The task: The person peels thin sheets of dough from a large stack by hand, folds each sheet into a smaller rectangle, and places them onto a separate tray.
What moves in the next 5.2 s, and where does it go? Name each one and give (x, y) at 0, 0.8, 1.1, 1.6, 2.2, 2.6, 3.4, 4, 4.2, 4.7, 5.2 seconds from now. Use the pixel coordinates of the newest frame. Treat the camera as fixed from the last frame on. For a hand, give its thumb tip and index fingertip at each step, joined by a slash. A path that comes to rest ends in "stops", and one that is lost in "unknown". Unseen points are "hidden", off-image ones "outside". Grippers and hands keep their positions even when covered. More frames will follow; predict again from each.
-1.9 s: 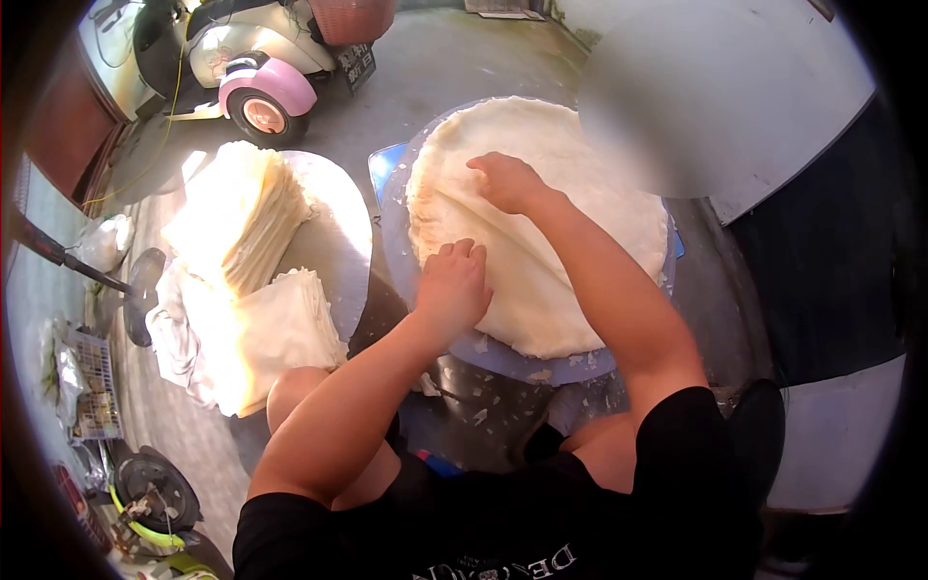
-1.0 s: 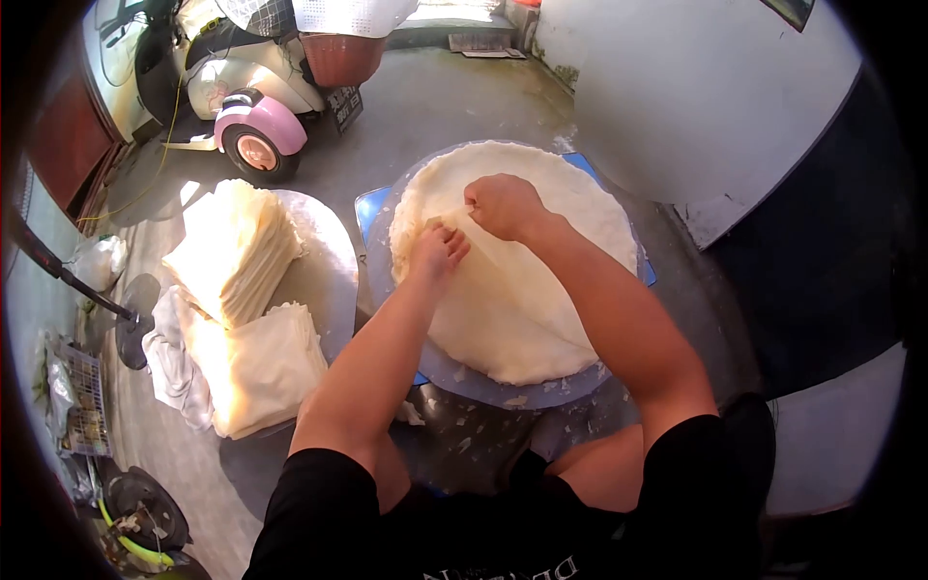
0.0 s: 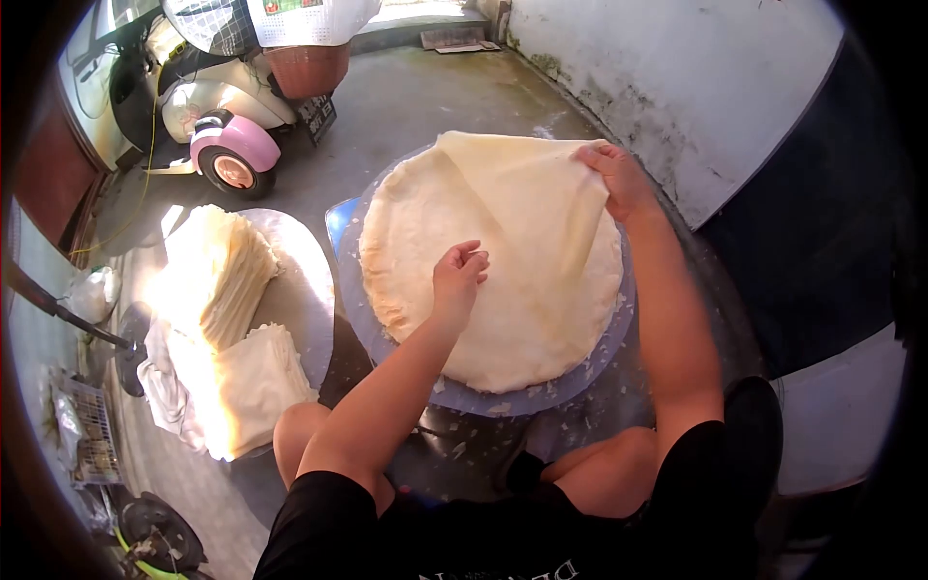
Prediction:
thin dough sheet: (529, 232) (750, 228) (806, 291) (666, 279) (554, 291) (515, 317) (506, 283) (515, 288) (509, 289) (494, 284) (501, 285)
left hand: (484, 254)/(477, 243) (632, 364)/(628, 314) (673, 412)/(681, 345) (562, 250)/(560, 250) (438, 336)/(453, 330) (433, 425)/(452, 421) (429, 245)/(423, 234) (397, 327)/(395, 320) (371, 327)/(370, 324) (572, 340)/(577, 290) (575, 364)/(579, 316)
right hand: (579, 151)/(572, 156) (853, 150)/(842, 139) unknown

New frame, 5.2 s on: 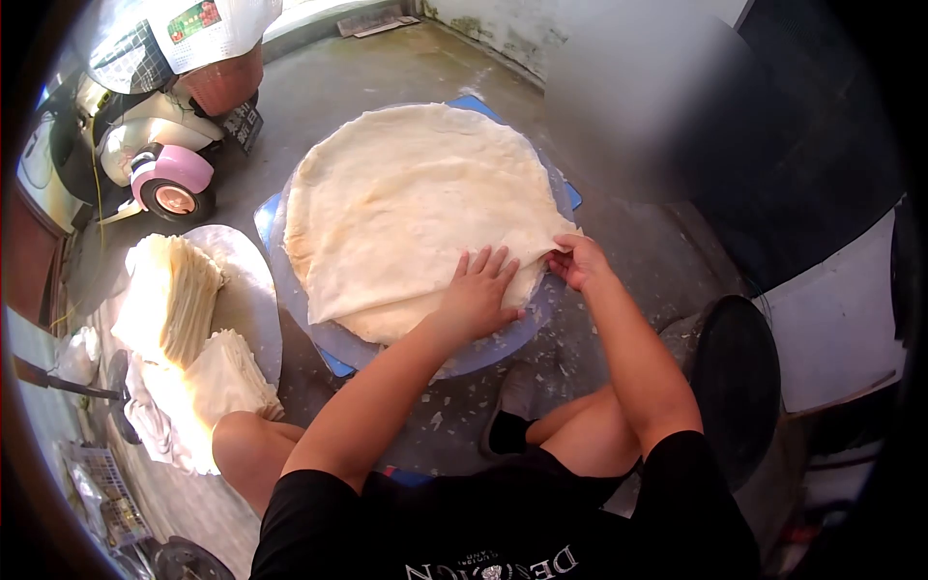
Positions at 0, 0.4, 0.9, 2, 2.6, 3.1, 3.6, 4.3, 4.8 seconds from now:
thin dough sheet: (428, 244) (406, 243) (386, 245) (407, 235) (439, 233) (446, 233) (439, 236) (443, 236) (443, 248)
left hand: (518, 309)/(513, 259) (511, 315)/(507, 276) (459, 320)/(449, 282) (340, 264)/(336, 273) (427, 259)/(425, 249) (416, 230)/(421, 199) (380, 196)/(406, 182) (433, 235)/(418, 191) (393, 236)/(399, 232)
right hand: (556, 236)/(555, 234) (463, 242)/(464, 234) (436, 223)/(440, 191) (423, 290)/(427, 254) (482, 241)/(488, 250) (492, 262)/(496, 268) (489, 265)/(498, 268) (491, 265)/(495, 263) (449, 201)/(450, 215)

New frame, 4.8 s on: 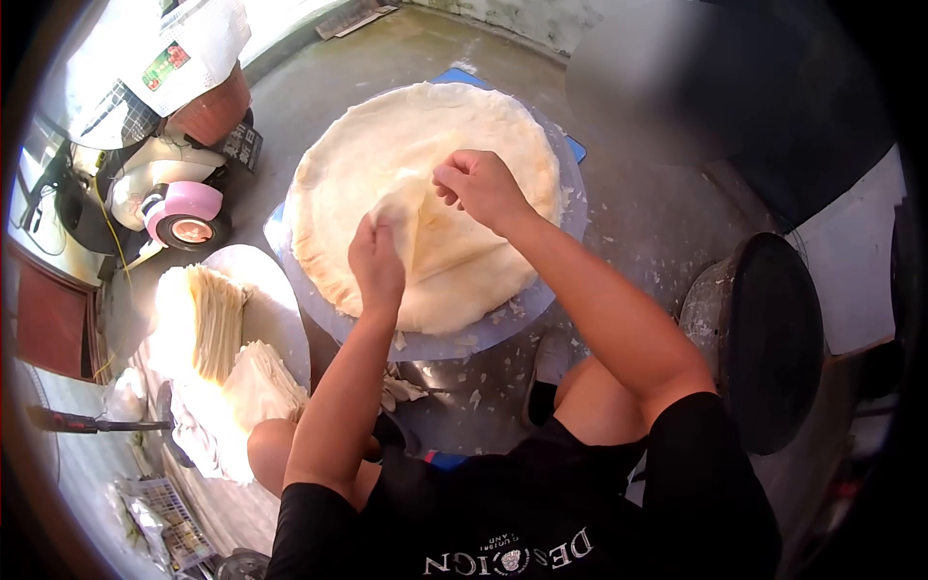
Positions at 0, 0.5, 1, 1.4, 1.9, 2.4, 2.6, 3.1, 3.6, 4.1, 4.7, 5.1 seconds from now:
thin dough sheet: (438, 225) (426, 214) (437, 208) (437, 203) (440, 203) (425, 200) (357, 206) (189, 409) (265, 401) stops
left hand: (388, 222)/(395, 217) (365, 230)/(376, 223) (486, 274)/(469, 233) (468, 257)/(462, 233) (475, 245)/(473, 237) (419, 318)/(417, 298) (317, 398)/(318, 374) (206, 503)/(210, 456) (251, 463)/(246, 456) (243, 477)/(224, 480) (322, 274)/(319, 243) (375, 270)/(379, 256)
right hand: (432, 177)/(437, 190) (453, 229)/(446, 224) (490, 195)/(502, 201) (481, 221)/(503, 206) (487, 213)/(502, 214) (452, 192)/(449, 184) (329, 183)/(328, 170) (140, 374)/(143, 376) (231, 362)/(233, 355) (296, 290)/(291, 276) (535, 185)/(533, 180) (539, 158)/(541, 155)

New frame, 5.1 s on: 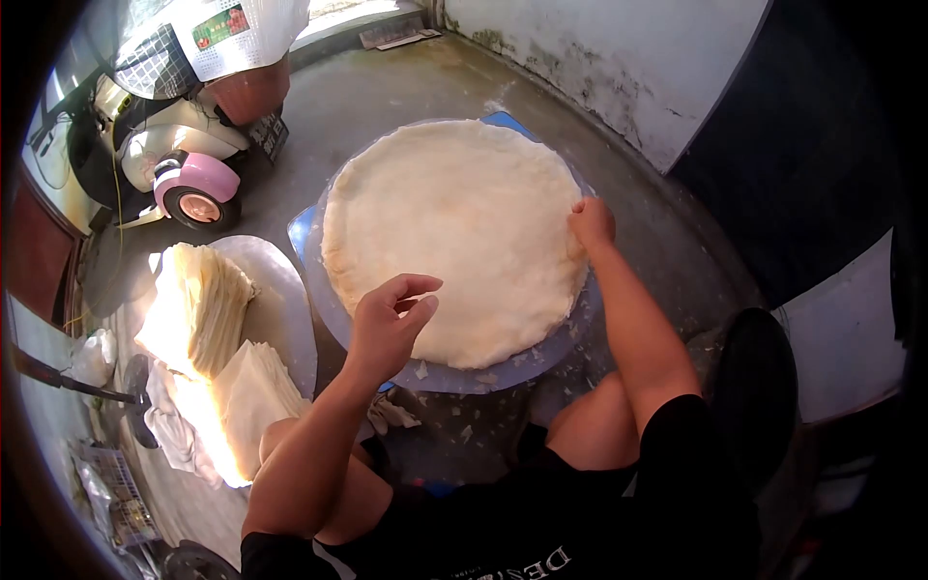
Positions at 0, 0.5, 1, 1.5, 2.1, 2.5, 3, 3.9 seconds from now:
left hand: (433, 301)/(435, 286) (434, 322)/(438, 309) (440, 336)/(442, 318) (446, 346)/(449, 326) (449, 350)/(454, 330) (449, 358)/(454, 336) (451, 357)/(454, 335) (410, 244)/(415, 189)
right hand: (573, 216)/(574, 214) (570, 213)/(572, 210) (569, 176)/(569, 175) (562, 171)/(565, 171) (529, 164)/(536, 160) (519, 153)/(519, 155) (465, 174)/(470, 162) (484, 199)/(481, 193)

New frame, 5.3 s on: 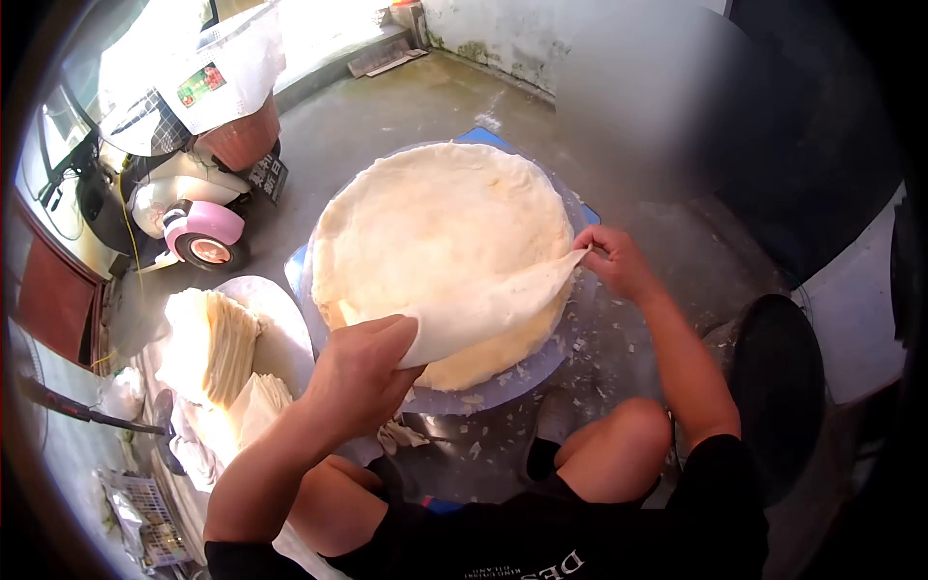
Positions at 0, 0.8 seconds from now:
thin dough sheet: (471, 312) (333, 351)
left hand: (420, 358)/(412, 349) (219, 205)/(234, 190)
right hand: (579, 259)/(578, 254) (581, 70)/(578, 77)

